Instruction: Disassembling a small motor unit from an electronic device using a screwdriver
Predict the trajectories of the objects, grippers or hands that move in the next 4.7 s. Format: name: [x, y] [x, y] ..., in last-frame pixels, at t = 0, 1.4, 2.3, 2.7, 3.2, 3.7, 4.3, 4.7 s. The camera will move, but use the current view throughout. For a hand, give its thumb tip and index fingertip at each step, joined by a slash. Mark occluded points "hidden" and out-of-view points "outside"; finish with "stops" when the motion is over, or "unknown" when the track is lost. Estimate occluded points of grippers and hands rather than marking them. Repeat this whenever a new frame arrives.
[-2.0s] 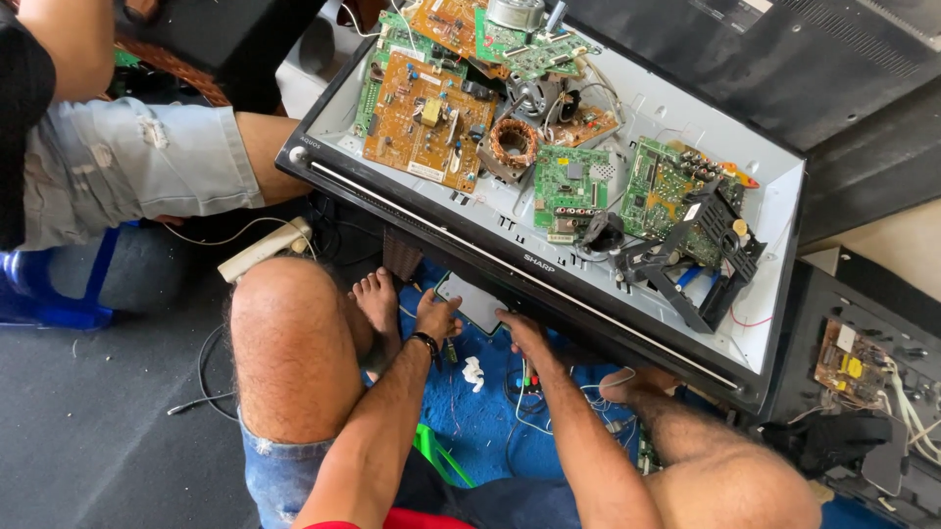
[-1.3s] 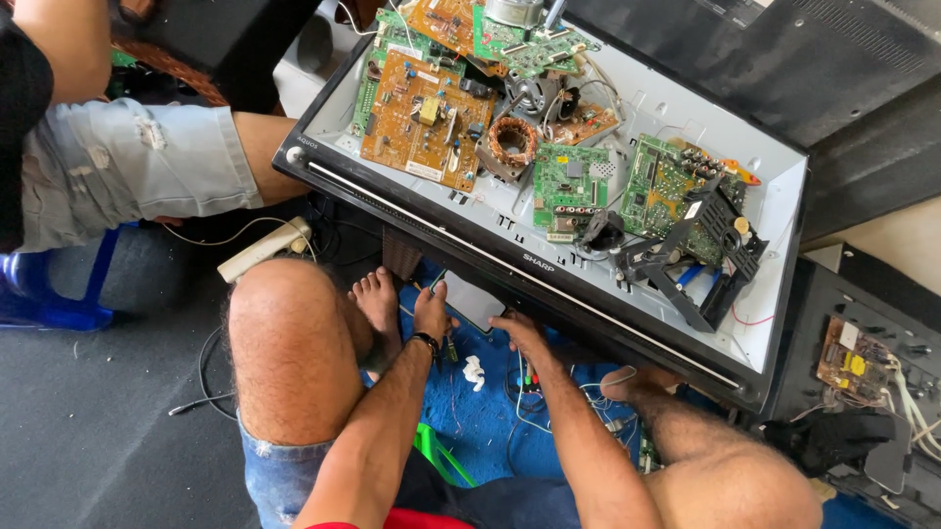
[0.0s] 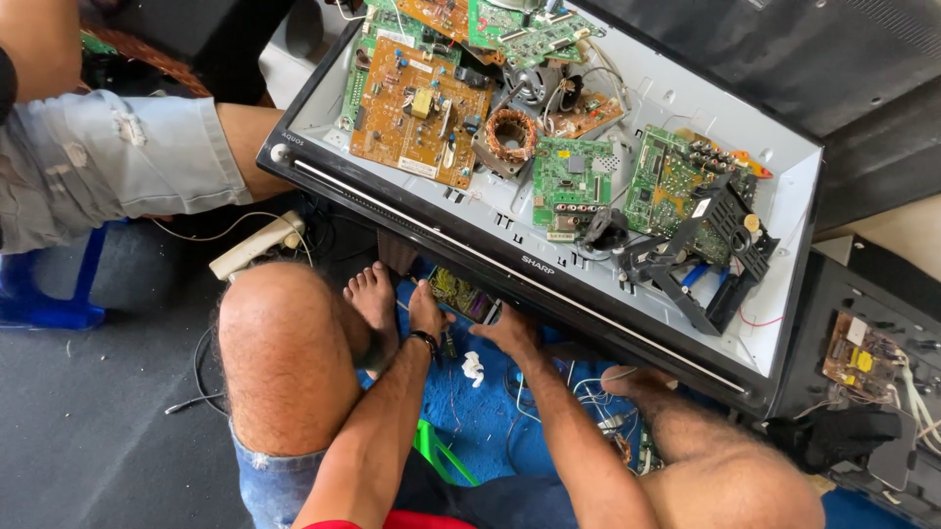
small yellow wheel unit with white plastic arm: hidden [459, 311] [479, 281] [526, 262] [593, 164] [600, 163] stops
small red-handled screwdriver: hidden [499, 319] [536, 323] [589, 329] [665, 226] [654, 201] [638, 210] [636, 209]
smartphone: [463, 295] hidden [524, 365] [524, 365] [524, 365] hidden hidden hidden
left hand: [422, 281]/[427, 285] [460, 295]/[459, 289] [481, 283]/[476, 309] [533, 242]/[529, 260] [607, 133]/[594, 161] [618, 128]/[611, 163] [612, 134]/[604, 170] [615, 135]/[600, 172]
right hand: [467, 323]/[498, 294] [487, 321]/[505, 337] [527, 398]/[509, 394] [632, 348]/[610, 299] [702, 247]/[687, 219] [663, 223]/[651, 197] [646, 229]/[633, 204] [649, 228]/[635, 208]

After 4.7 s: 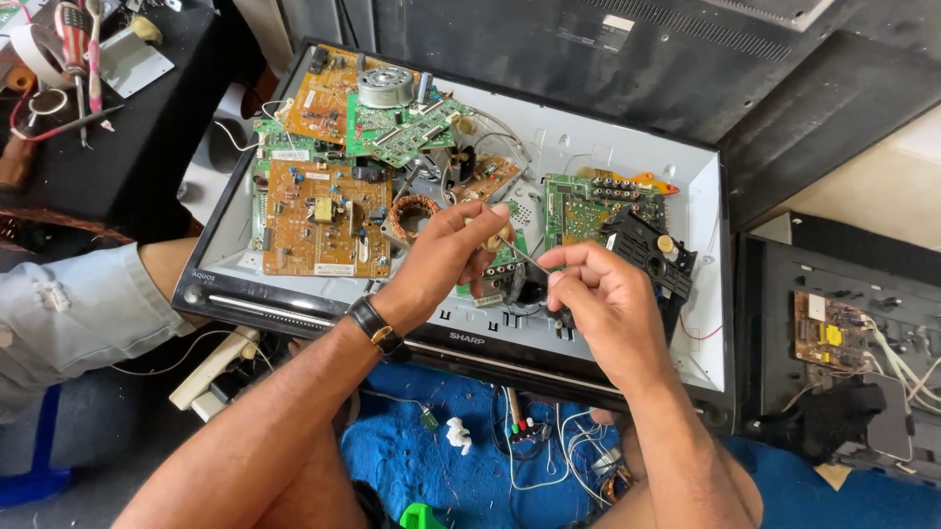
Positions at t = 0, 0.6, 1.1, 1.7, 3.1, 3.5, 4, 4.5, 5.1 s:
small yellow wheel unit with white plastic arm: [498, 237] [501, 239] hidden hidden hidden [513, 250] [493, 234] [483, 272] [478, 257]
small red-handled screwdriver: [540, 266] [540, 270] [536, 273] [521, 281] [522, 300] [562, 287] [629, 286] [586, 251] [565, 302]
left hand: [500, 208]/[501, 239] [504, 208]/[502, 242] [508, 216]/[493, 247] [491, 212]/[468, 263] [508, 236]/[471, 282] [518, 219]/[500, 264] [511, 242]/[492, 235] [491, 275]/[496, 251] [477, 255]/[493, 236]
right hand: [555, 281]/[539, 264] [553, 284]/[536, 264] [547, 284]/[534, 267] [535, 296]/[519, 281] [531, 309]/[518, 303] [578, 295]/[563, 292] [614, 305]/[613, 259] [576, 287]/[580, 233] [595, 315]/[578, 297]

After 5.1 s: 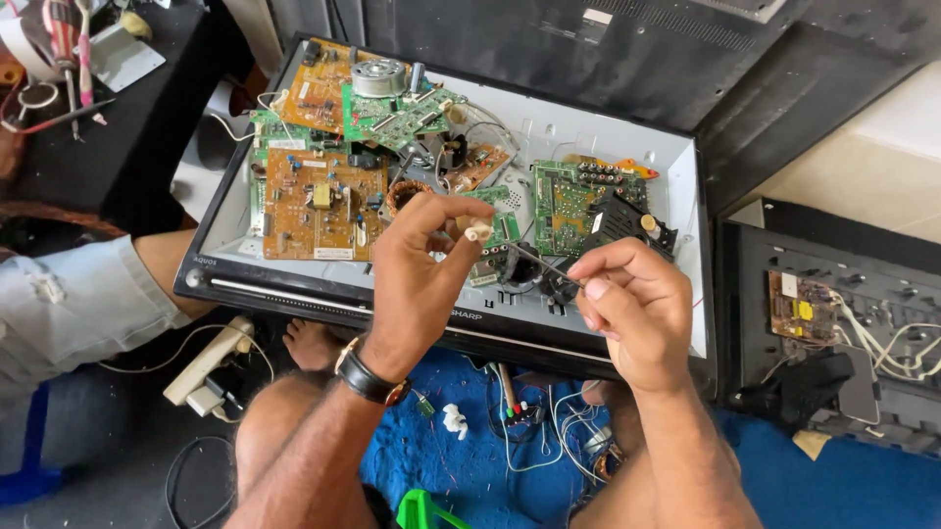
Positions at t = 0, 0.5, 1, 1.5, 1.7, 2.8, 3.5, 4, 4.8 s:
small yellow wheel unit with white plastic arm: [478, 232] [481, 232] [489, 214] [496, 207] [530, 234] [424, 191] [478, 236] [473, 237] [464, 232]
small red-handled screwdriver: [562, 273] [555, 273] [536, 257] [523, 257] [525, 258] [531, 267] [538, 284] [533, 283] [494, 274]
left hand: [477, 231]/[491, 211] [477, 234]/[494, 214] [477, 221]/[480, 180] [494, 225]/[495, 180] [531, 262]/[536, 204] [420, 192]/[435, 163] [471, 197]/[498, 229] [465, 191]/[491, 230] [470, 219]/[480, 237]
right hand: [590, 284]/[574, 268] [565, 280]/[549, 269] [544, 267]/[534, 252] [539, 255]/[525, 247] [551, 259]/[536, 254] [552, 289]/[538, 272] [537, 279]/[516, 260] [535, 280]/[511, 261] [505, 298]/[498, 278]

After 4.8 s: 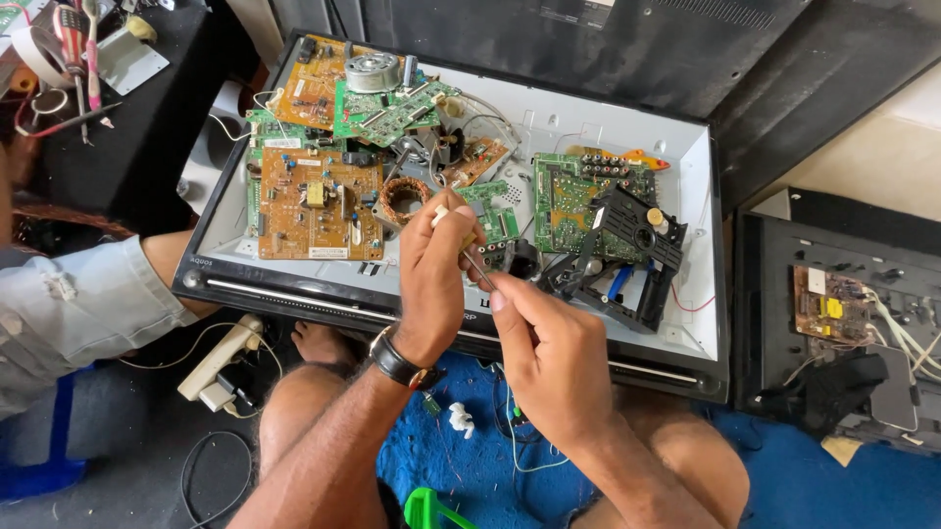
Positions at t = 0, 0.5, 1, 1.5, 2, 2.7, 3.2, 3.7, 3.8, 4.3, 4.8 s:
small yellow wheel unit with white plastic arm: [457, 231] [450, 237] [440, 223] [444, 225] [444, 223] [521, 258] [531, 239] stops
small red-handled screwdriver: [485, 275] [470, 278] [493, 270] [482, 278] [484, 276] [555, 275] [578, 264] [576, 283] [575, 286] [573, 304] hidden
left hand: [463, 217]/[473, 236] [455, 221]/[464, 237] [484, 201]/[510, 244] [487, 222]/[503, 269] [490, 223]/[504, 270] [521, 270]/[532, 226] [537, 254]/[538, 228] [536, 243]/[524, 251] [536, 244]/[526, 251] [537, 244]/[529, 246] [550, 258]/[522, 232]
right hand: [496, 300]/[490, 279] [493, 301]/[475, 315] [504, 283]/[491, 268] [490, 305]/[478, 305] [500, 293]/[478, 306] [519, 264]/[522, 263] [556, 244]/[550, 256] [546, 252]/[539, 271] [546, 253]/[539, 271] [554, 248]/[535, 266] [530, 254]/[524, 283]

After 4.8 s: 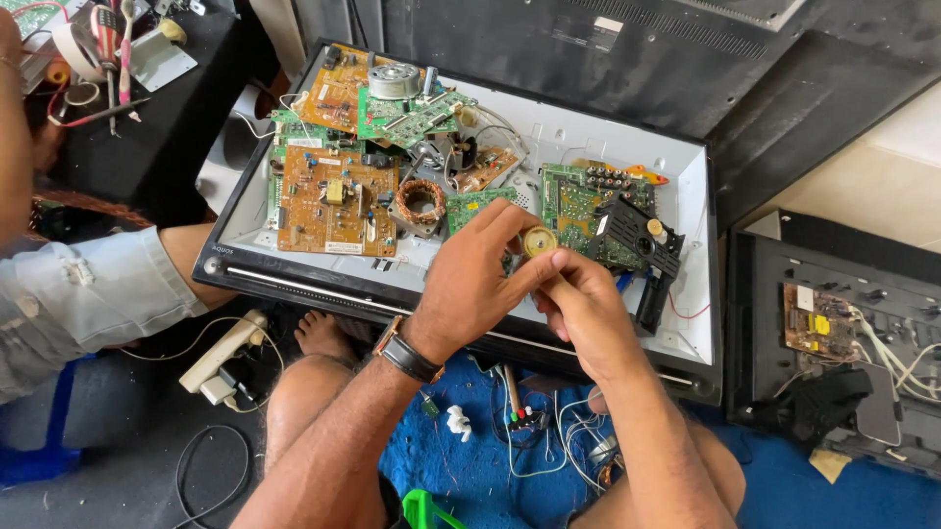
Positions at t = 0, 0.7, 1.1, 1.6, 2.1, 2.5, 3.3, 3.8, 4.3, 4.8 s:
small yellow wheel unit with white plastic arm: [540, 242] [552, 232] [496, 208] [497, 222] [499, 221] hidden hidden hidden hidden hidden
small red-handled screwdriver: hidden hidden [546, 275] [536, 259] [535, 258] [534, 262] [515, 264] [511, 269] [510, 270] [517, 263]
left hand: [564, 259]/[538, 235] [545, 247]/[544, 237] [486, 199]/[503, 199] [484, 196]/[500, 212] [493, 199]/[503, 218] [493, 196]/[496, 230] [487, 189]/[484, 241] [489, 195]/[485, 242] [489, 199]/[480, 254] [492, 203]/[485, 241]
right hand: [542, 259]/[535, 286] [551, 255]/[537, 262] [573, 256]/[572, 216] [544, 271]/[532, 250] [547, 270]/[535, 251] [547, 273]/[531, 260] [532, 276]/[514, 277] [523, 282]/[498, 281] [526, 289]/[504, 270] [516, 284]/[506, 276]

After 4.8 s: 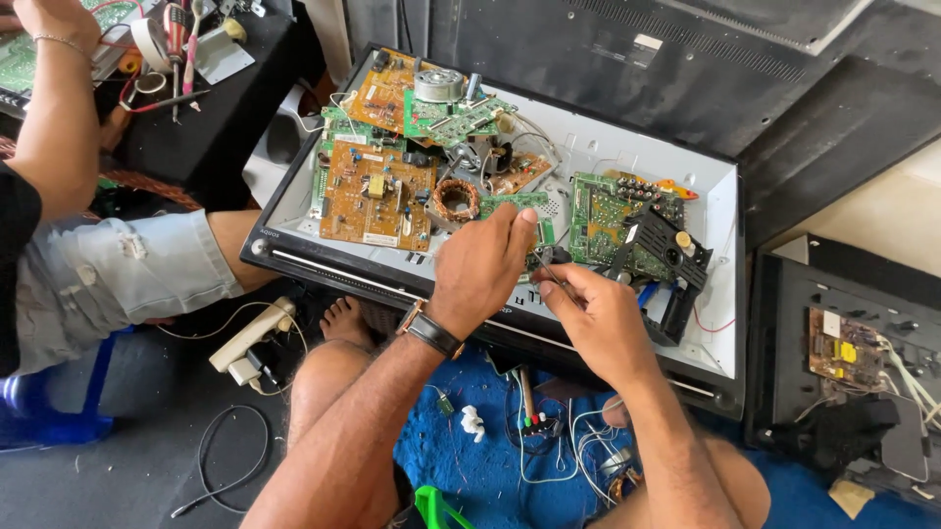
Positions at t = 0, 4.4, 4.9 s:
small red-handled screwdriver: [544, 267] [617, 315] [616, 314]
right hand: [542, 288]/[532, 280] [605, 263]/[574, 273] [603, 263]/[572, 273]

